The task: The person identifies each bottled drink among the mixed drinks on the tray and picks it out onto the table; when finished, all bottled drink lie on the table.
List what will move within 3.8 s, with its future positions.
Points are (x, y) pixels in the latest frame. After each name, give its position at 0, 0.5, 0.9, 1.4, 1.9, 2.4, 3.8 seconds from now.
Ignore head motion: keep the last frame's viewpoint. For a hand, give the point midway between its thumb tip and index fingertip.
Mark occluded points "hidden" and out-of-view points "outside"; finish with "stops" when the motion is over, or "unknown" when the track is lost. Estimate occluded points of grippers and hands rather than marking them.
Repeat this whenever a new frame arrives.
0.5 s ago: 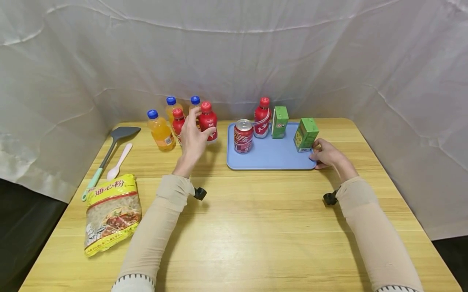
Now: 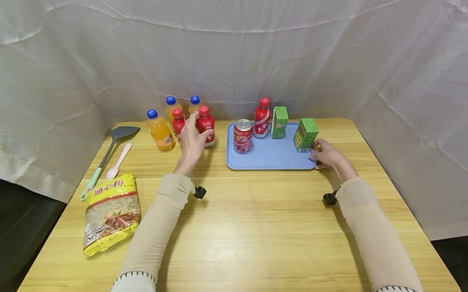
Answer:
left hand: (208, 120) (207, 121) (207, 121) (211, 112) (251, 106) (259, 107) (266, 114)

